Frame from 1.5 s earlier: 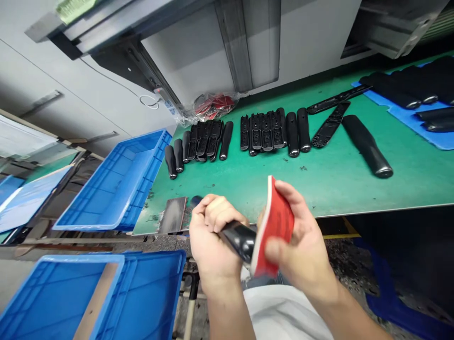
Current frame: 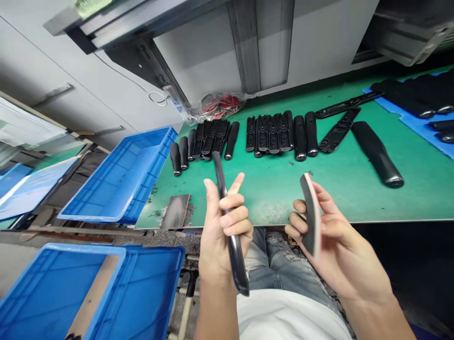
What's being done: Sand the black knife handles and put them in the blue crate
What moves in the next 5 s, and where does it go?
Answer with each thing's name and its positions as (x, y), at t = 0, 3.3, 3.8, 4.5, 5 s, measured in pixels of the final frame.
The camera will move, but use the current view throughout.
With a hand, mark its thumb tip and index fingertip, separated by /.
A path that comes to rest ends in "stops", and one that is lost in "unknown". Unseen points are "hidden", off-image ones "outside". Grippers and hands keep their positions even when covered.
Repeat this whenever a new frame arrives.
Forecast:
red and grey sanding sponge: (311, 215) hidden hidden (307, 202) (301, 228)
black knife handle: (230, 225) (47, 326) (47, 326) hidden hidden
black knife handle: (339, 130) (339, 130) (266, 186) (201, 235) (242, 242)
left hand: (210, 183)/(236, 174) (254, 218)/(266, 176) unknown

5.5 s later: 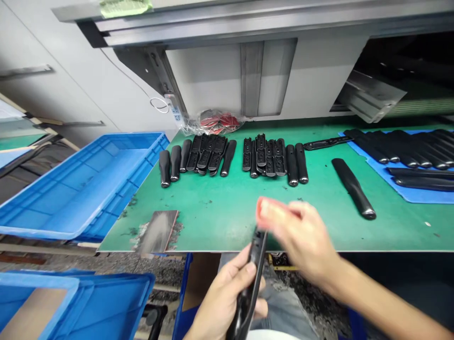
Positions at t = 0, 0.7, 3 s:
red and grey sanding sponge: (270, 213) (293, 274) (288, 239)
black knife handle: (250, 281) (228, 255) (197, 277)
left hand: (257, 270)/(261, 252) (215, 220)/(212, 228) (203, 224)/(199, 224)
right hand: (275, 225)/(268, 210) (305, 260)/(284, 246) (282, 262)/(270, 249)

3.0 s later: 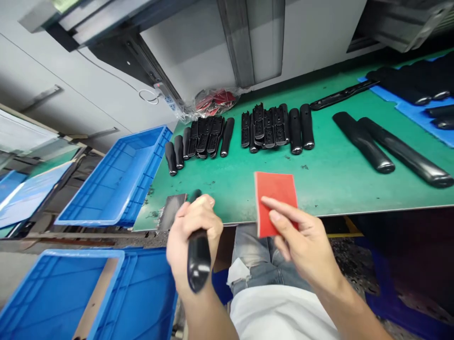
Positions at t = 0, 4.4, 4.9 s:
red and grey sanding sponge: (275, 202) hidden (310, 267)

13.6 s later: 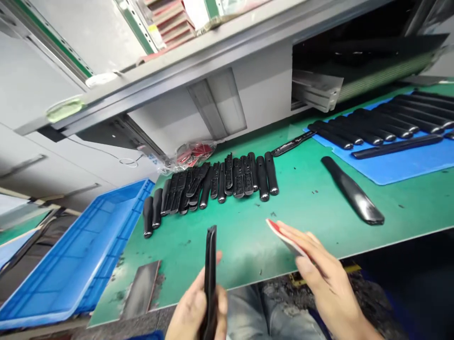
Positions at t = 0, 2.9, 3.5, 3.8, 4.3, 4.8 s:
red and grey sanding sponge: (285, 239) (211, 265) (246, 297) outside (200, 326) (228, 240)
black knife handle: (210, 283) outside (184, 313) (193, 320) (198, 323) outside
left hand: (200, 281)/(219, 253) (151, 278)/(135, 310) (177, 259)/(195, 244) (183, 262)/(206, 246) (187, 263)/(208, 252) (190, 318)/(215, 294)
right hand: (292, 251)/(276, 232) (208, 309)/(207, 289) (245, 339)/(270, 236) outside/(198, 316) outside/(183, 332) (247, 257)/(217, 235)

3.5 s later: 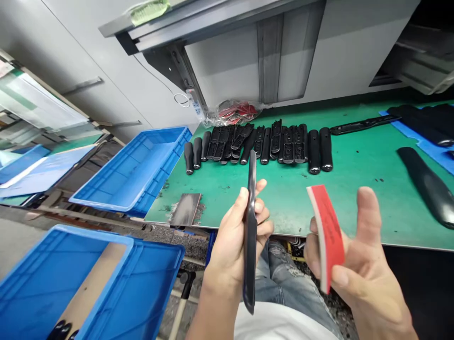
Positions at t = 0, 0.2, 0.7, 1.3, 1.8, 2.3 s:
red and grey sanding sponge: (326, 236) (274, 256) (270, 244) (312, 185) (381, 237) (331, 235)
black knife handle: (250, 231) (259, 239) (261, 243) (273, 255) (279, 243) (313, 260)
left hand: (245, 189)/(264, 183) (255, 192)/(271, 189) (255, 195)/(271, 195) (273, 232)/(284, 226) (283, 207)/(279, 202) (327, 254)/(320, 246)
right hand: (340, 263)/(362, 195) (296, 281)/(283, 232) (288, 282)/(261, 241) (328, 206)/(305, 176) (407, 242)/(353, 213) (361, 256)/(328, 232)

